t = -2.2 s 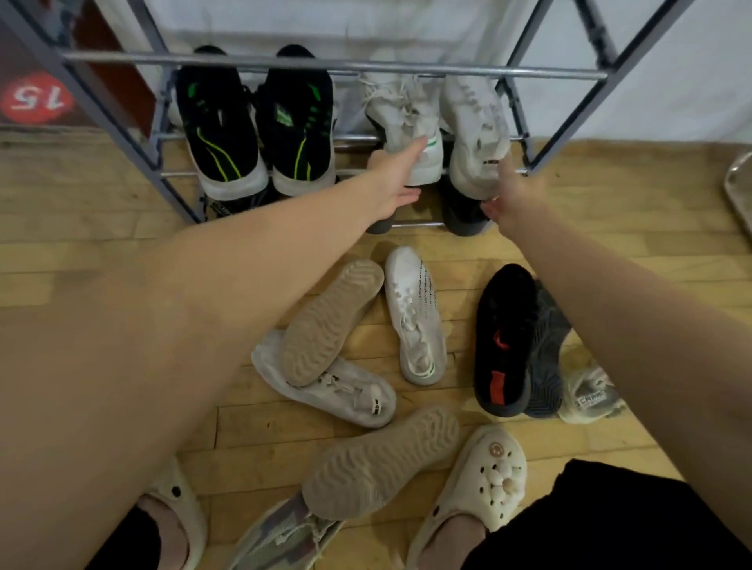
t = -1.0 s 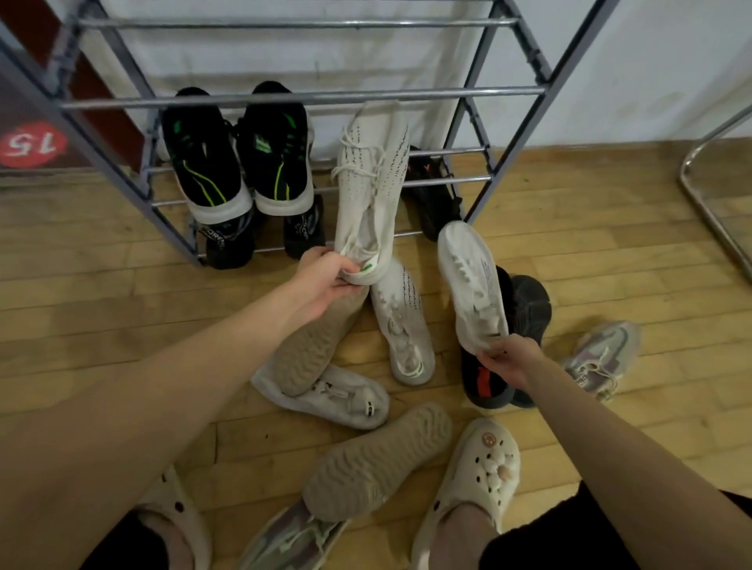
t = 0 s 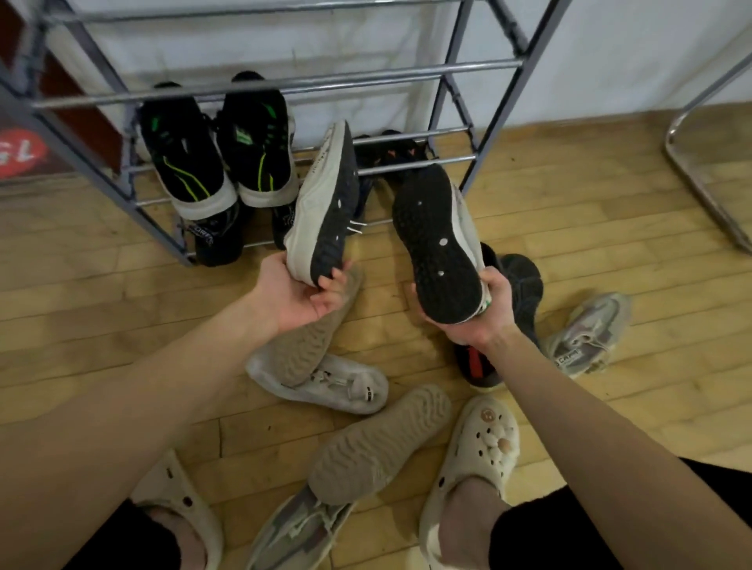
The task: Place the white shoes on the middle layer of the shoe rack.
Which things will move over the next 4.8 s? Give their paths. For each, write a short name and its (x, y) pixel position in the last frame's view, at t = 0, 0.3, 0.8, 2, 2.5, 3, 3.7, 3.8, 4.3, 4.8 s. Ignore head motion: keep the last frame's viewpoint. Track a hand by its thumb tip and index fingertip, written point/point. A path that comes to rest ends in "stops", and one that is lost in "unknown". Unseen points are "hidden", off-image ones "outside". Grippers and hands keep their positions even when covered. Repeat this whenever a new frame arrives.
white sneaker with green stripes: (322, 206) (345, 182) (359, 100) (360, 134) stops
white sneaker with green stripes: (441, 243) (461, 222) (445, 81) (429, 123) stops
white sneaker with black stripe: (456, 274) (456, 274) (456, 274) (455, 262) (435, 269) (380, 336) (248, 94) (214, 54) outside (118, 18)
white sneaker with black stripe: (323, 381) (323, 381) (323, 381) (318, 375) (289, 384) (240, 399) outside outside outside outside
left hand: (311, 255)/(353, 265) (315, 233)/(346, 237) (365, 160)/(362, 144) (367, 364)/(344, 381) unknown
right hand: (469, 271)/(434, 259) (451, 259)/(449, 248) (432, 127)/(443, 111) (446, 326)/(462, 279) (410, 311)/(439, 278) (362, 304)/(368, 328) (258, 186)/(304, 102) (224, 133)/(275, 69) (149, 40)/(206, 14) (226, 169)/(214, 65)

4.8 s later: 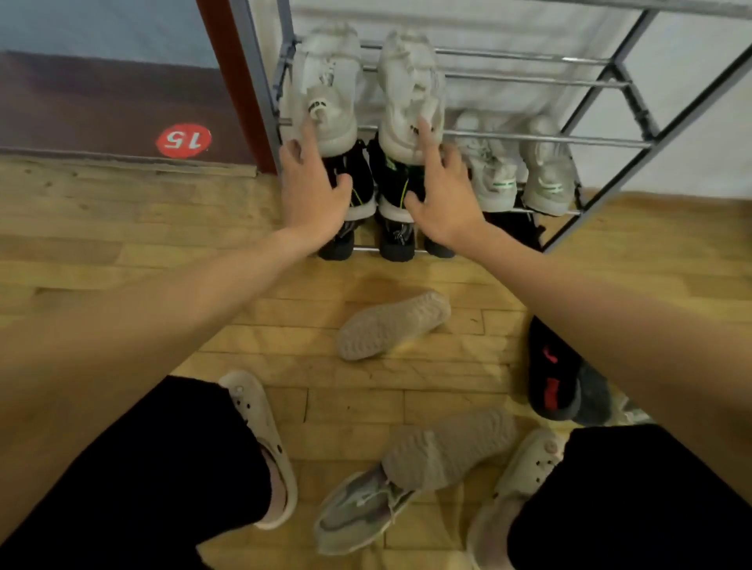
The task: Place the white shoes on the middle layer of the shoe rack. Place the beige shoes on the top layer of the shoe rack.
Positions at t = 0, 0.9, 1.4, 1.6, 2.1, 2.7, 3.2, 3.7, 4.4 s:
white sneaker with black stripe: (325, 89) hidden hidden hidden (332, 103) stops
tan sneaker with yellow-green stripe: (392, 326) (398, 325) (402, 325) (403, 314) (393, 289) (423, 315) (451, 301) (467, 281) (528, 116)
tan sneaker with yellow-green stripe: (449, 449) (440, 456) (432, 398) (466, 373) (525, 317) (557, 353) (588, 355) (614, 322) (635, 113)
left hand: (343, 172)/(302, 113) (377, 379)/(368, 347) (365, 365)/(354, 325) (379, 332)/(365, 318) (383, 238)/(363, 266) (418, 166)/(390, 201) (453, 158)/(411, 182) (481, 271)/(439, 256) (529, 102)/(521, 98)
right hand: (407, 193)/(425, 121) (486, 468)/(455, 416) (454, 435)/(471, 399) (467, 384)/(461, 391) (506, 322)/(494, 324) (562, 384)/(524, 368) (567, 361)/(572, 372) (602, 326)/(573, 309) (622, 125)/(620, 115)

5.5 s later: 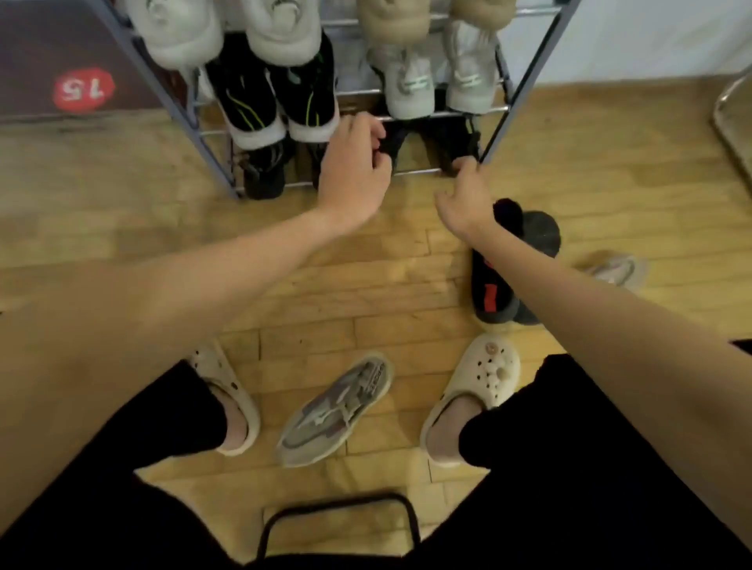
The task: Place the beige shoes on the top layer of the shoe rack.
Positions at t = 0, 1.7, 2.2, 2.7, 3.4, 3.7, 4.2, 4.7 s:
beige sneaker with grey-purple panels: (335, 410) (419, 235) (472, 259) (448, 284) (316, 170) (180, 37) outside outside
beige sneaker with grey-purple panels: (619, 273) (619, 273) (616, 276) (614, 279) (497, 170) (462, 21) outside outside
left hand: (373, 153)/(378, 138) (411, 230)/(402, 232) (459, 236)/(465, 247) (471, 275)/(461, 290) (302, 162)/(336, 168) (177, 55)/(213, 61) outside outside
right hand: (439, 189)/(454, 164) (446, 254)/(443, 270) unknown

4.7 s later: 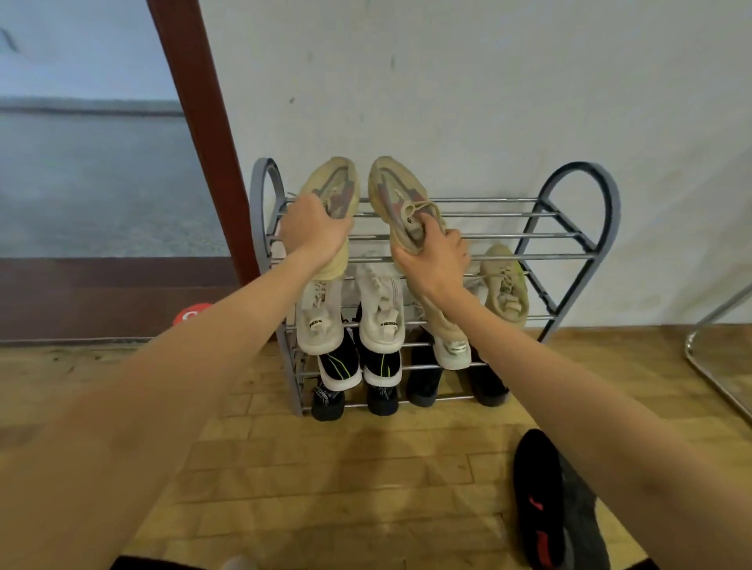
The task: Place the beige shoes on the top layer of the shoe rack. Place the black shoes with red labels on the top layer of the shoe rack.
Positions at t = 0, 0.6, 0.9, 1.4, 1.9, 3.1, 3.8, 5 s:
beige sneaker with grey-purple panels: (325, 212) (319, 235) stops
beige sneaker with grey-purple panels: (403, 209) (394, 228) stops
black sneaker with red label: (539, 499) (539, 499) (539, 499) (543, 493) (527, 490) (432, 404) (491, 198) (492, 214)
black sneaker with red label: (582, 517) (582, 517) (582, 517) (581, 498) (579, 492) (629, 439) (596, 226) (550, 226)
left hand: (351, 214)/(332, 223) (394, 313)/(398, 302) (452, 435)/(452, 418) (554, 517)/(506, 498) (541, 519)/(510, 511) (444, 440)/(419, 440) (524, 189)/(483, 198) (513, 270)/(494, 225)
right hand: (395, 243)/(420, 217) (458, 350)/(467, 307) (567, 497)/(582, 473) (599, 563)/(598, 521) (567, 544)/(592, 523) (703, 440)/(632, 432) (651, 225)/(599, 230) (539, 269)/(562, 230)

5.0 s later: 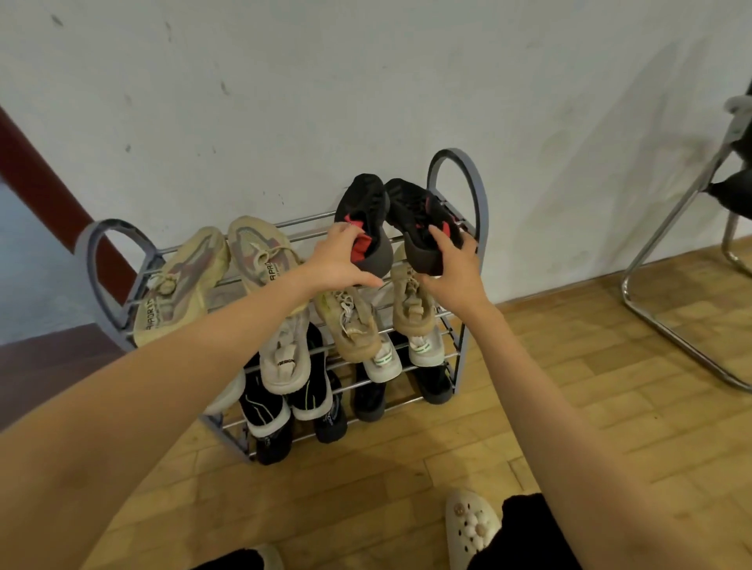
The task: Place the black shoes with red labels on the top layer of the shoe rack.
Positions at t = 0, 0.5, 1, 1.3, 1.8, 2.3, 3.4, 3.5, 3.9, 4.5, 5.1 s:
white sneaker with black stripe: (284, 350) (284, 350) (284, 350) (284, 350) (284, 350) (284, 350) (284, 350) (284, 350) (275, 339) (260, 330) (260, 331)
white sneaker with black stripe: (228, 393) (228, 393) (228, 393) (228, 393) (228, 393) (228, 393) (228, 393) (228, 393) (207, 359) (209, 342) (207, 344)
beige sneaker with grey-purple panels: (182, 286) (182, 286) (182, 286) (182, 286) (188, 286) (171, 286) (169, 274) stops
beige sneaker with grey-purple panels: (266, 256) (266, 256) (266, 256) (266, 256) (261, 264) (244, 260) (227, 263) stops
black sneaker with red label: (421, 224) (423, 219) (425, 215) (434, 213) stops
left hand: (385, 283)/(364, 237) (398, 261)/(368, 228) (399, 263)/(378, 219) (273, 265)/(264, 228) (185, 361)/(173, 305) (188, 345)/(157, 315) (168, 350)/(143, 320) (188, 373)/(167, 348) (241, 403)/(199, 366) (232, 373)/(197, 357) (230, 359)/(213, 338)
right hand: (415, 274)/(431, 228) (408, 262)/(427, 232) (414, 259)/(433, 221) (338, 275)/(342, 236) (259, 319)/(271, 262) (218, 312)/(243, 273) (236, 314)/(241, 284) (261, 331)/(262, 312) (270, 404)/(280, 342) (250, 380)/(268, 344) (286, 351)/(288, 317)

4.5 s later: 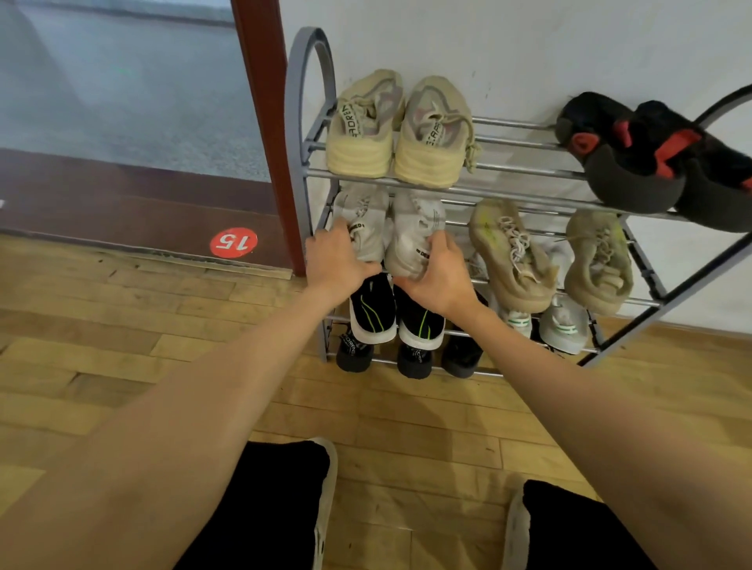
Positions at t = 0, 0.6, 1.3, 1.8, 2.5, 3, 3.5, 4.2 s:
white sneaker with green stripes: (512, 317) (512, 317) (512, 317) (512, 317) (512, 317) (506, 301) (533, 310) (525, 305)
tan sneaker with yellow-green stripe: (512, 255) (512, 255) (515, 249) (542, 237) (565, 251) stops
tan sneaker with yellow-green stripe: (599, 260) (599, 260) (602, 256) (622, 248) (628, 262) stops
left hand: (380, 266)/(347, 234) (391, 249)/(379, 218) (548, 312)/(531, 270) (569, 287)/(558, 264) (578, 311)/(580, 281) (527, 341)/(506, 298) (548, 349)/(532, 321) (430, 327)/(432, 312)
right hand: (393, 281)/(423, 251) (451, 266)/(464, 229) (575, 300)/(601, 269) (612, 288)/(639, 266) (583, 346)/(583, 328) (542, 335)/(578, 321) (556, 340)/(578, 335) (471, 352)/(484, 325)

